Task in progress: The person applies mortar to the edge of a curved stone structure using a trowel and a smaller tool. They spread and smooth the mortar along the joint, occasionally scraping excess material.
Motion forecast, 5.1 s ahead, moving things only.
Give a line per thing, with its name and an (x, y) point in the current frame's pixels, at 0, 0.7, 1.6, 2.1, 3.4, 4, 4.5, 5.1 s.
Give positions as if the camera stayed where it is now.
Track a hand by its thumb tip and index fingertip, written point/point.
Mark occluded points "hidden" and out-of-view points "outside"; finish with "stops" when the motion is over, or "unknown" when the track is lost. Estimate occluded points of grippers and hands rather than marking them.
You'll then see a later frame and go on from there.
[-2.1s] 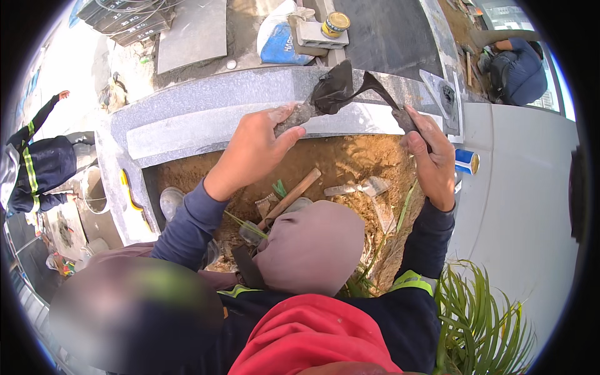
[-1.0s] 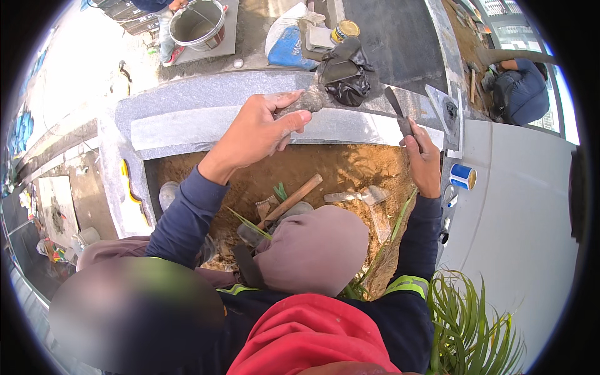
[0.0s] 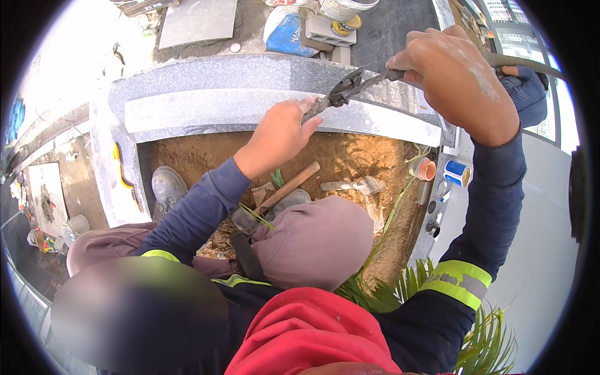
wide-bladed scraper trowel: (328, 100) (314, 68) (339, 94) (336, 104) (343, 127) (242, 39) (263, 48) (280, 53)
narrow putty knife: (387, 75) (369, 123) (386, 107) (374, 114) (403, 122) (301, 102) (274, 92) (285, 99)
left hand: (316, 120)/(309, 99) (320, 101)/(309, 79) (333, 128)/(323, 99) (328, 133)/(316, 108) (324, 136)/(326, 138) (235, 55)/(242, 56) (262, 74)/(262, 69) (277, 76)/(264, 61)
right hand: (414, 66)/(396, 57) (374, 144)/(362, 130) (385, 132)/(395, 107) (383, 135)/(391, 110) (406, 136)/(407, 116) (304, 118)/(311, 105) (278, 100)/(279, 86) (281, 104)/(281, 93)

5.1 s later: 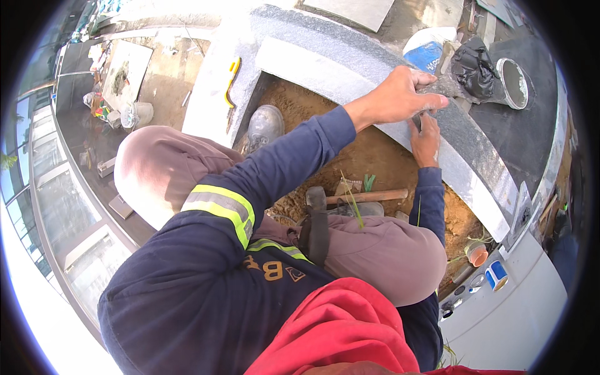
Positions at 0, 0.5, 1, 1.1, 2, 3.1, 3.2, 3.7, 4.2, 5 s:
wide-bladed scraper trowel: (452, 84) (442, 74) (448, 109) (452, 122) (463, 133) (438, 124) (438, 125) (439, 127) (446, 127) (451, 130)
narrow putty knife: (417, 120) (413, 114) (492, 197) (490, 198) (470, 226) (480, 233) (481, 232) (477, 232) (477, 243) (485, 208)
left hand: (444, 104)/(431, 80) (435, 94)/(423, 73) (438, 123)/(427, 102) (443, 134)/(432, 113) (453, 142)/(445, 136) (431, 131)/(418, 132) (431, 133)/(419, 133) (431, 134)/(419, 135) (436, 135)/(426, 135) (441, 141)/(431, 120)
right hand: (411, 121)/(417, 112) (412, 123)/(418, 115) (487, 206)/(489, 200) (484, 209)/(498, 201) (471, 236)/(465, 224) (483, 238)/(481, 232) (482, 236)/(481, 230) (477, 229)/(475, 230) (474, 242)/(473, 244) (480, 222)/(486, 211)

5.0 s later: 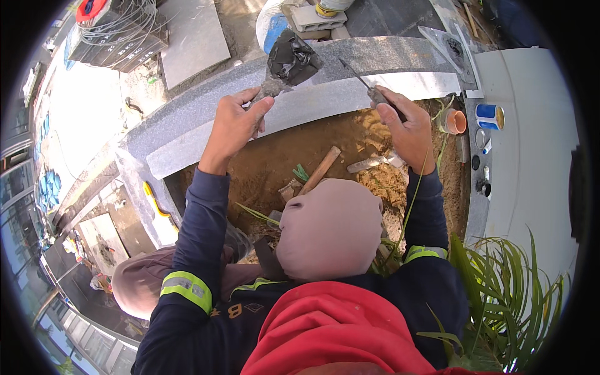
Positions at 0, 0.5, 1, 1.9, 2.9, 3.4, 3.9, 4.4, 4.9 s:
wide-bladed scraper trowel: (277, 82) (284, 88) (261, 77) (265, 84) (269, 84) (275, 85) (273, 89) (266, 80) (263, 82)
narrow putty knife: (370, 90) (333, 97) (405, 112) (415, 113) (392, 114) (347, 85) (336, 86) (373, 126) (367, 121)
left hand: (271, 100)/(262, 93) (279, 107)/(266, 97) (256, 95)/(255, 92) (259, 98)/(259, 107) (264, 98)/(263, 108) (270, 102)/(259, 93) (268, 107)/(257, 99) (259, 98)/(258, 96) (260, 101)/(250, 93)
right hand: (377, 106)/(377, 90) (342, 114)/(343, 91) (409, 120)/(399, 109) (420, 112)/(418, 107) (386, 117)/(392, 118) (359, 98)/(360, 81) (350, 98)/(344, 80) (375, 134)/(371, 124) (363, 126)/(365, 119)

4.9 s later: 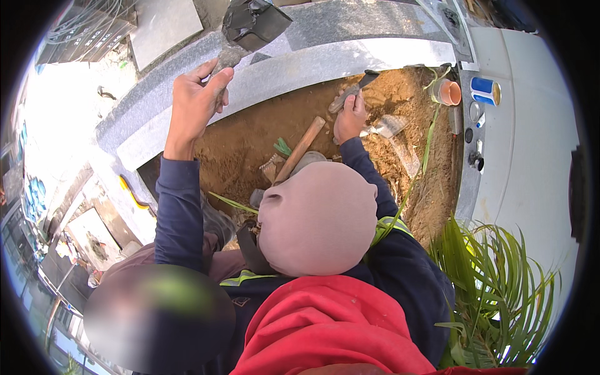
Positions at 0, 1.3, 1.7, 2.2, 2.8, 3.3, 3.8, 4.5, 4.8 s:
wide-bladed scraper trowel: (234, 51) (238, 50) (242, 48) (237, 53) (198, 42) (173, 74) (172, 76) (165, 57) (147, 52)
narrow putty knife: (354, 89) (306, 116) (345, 67) (300, 44) (288, 116) (255, 117) (239, 123) (228, 151) (250, 106)
left hand: (231, 72)/(221, 64) (235, 69)/(225, 61) (234, 71)/(224, 62) (231, 75)/(216, 57) (200, 60)/(190, 49) (179, 68)/(180, 60) (178, 75)/(180, 71) (168, 62)/(175, 63) (135, 75)/(140, 76)
right hand: (351, 95)/(353, 87) (302, 121)/(312, 115) (345, 82)/(351, 58) (312, 58)/(310, 35) (283, 130)/(282, 116) (249, 125)/(256, 112) (231, 132)/(233, 130) (223, 161)/(226, 161) (259, 125)/(249, 123)

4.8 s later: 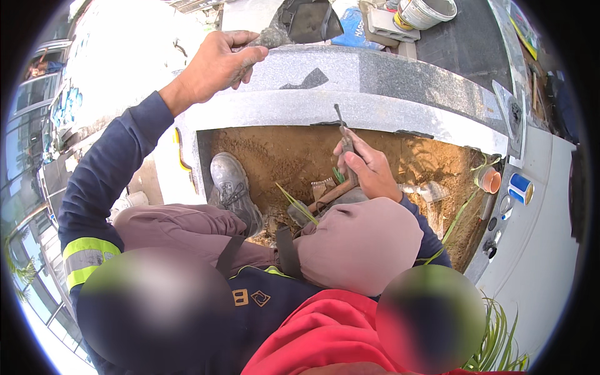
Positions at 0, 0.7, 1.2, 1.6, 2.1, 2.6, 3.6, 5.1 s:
wide-bladed scraper trowel: (279, 34) (188, 5) (194, 0) outside (189, 4) (194, 32) (161, 71) (146, 159)
narrow putty knife: (343, 129) (225, 42) (215, 42) (208, 42) (195, 48) (226, 39) (250, 78) (227, 139)
left hand: (261, 48)/(259, 51) (237, 32)/(206, 10) (237, 42)/(234, 28) (227, 57)/(252, 42) (251, 70)/(245, 45) (236, 53)/(211, 41) (183, 81)/(166, 76) (161, 157)/(155, 160)
right hand: (346, 150)/(334, 143) (250, 34)/(227, 64) (238, 40)/(231, 78) (227, 36)/(221, 73) (218, 46)/(205, 86) (250, 42)/(228, 67) (258, 81)/(256, 82) (225, 146)/(233, 137)

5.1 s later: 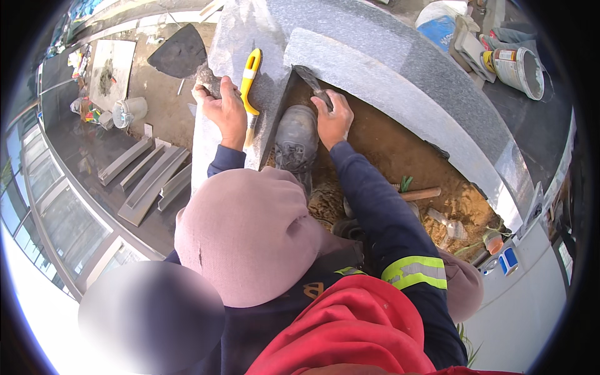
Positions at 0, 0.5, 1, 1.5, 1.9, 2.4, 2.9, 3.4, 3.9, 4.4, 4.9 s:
wide-bladed scraper trowel: (200, 72) (204, 67) (211, 46) (488, 5) (535, 101) (543, 114) (549, 94) (539, 120) (531, 132) (558, 145) (562, 149)
narrow putty knife: (319, 91) (327, 93) (335, 118) hidden (543, 184) (543, 183) (543, 178) (555, 198) (558, 212) (560, 208) (556, 189)
left hand: (226, 78)/(212, 78) (230, 74)/(216, 72) (232, 54)/(225, 60) unknown
right hand: (313, 98)/(326, 92) (323, 101)/(336, 94) (330, 123)/(342, 115) (571, 206)/(567, 169) (543, 198)/(533, 180) (545, 197)/(531, 183) (545, 195)/(529, 181) (553, 214)/(541, 196) (556, 229)/(545, 208) (556, 221)/(554, 197) (549, 214)/(555, 183)

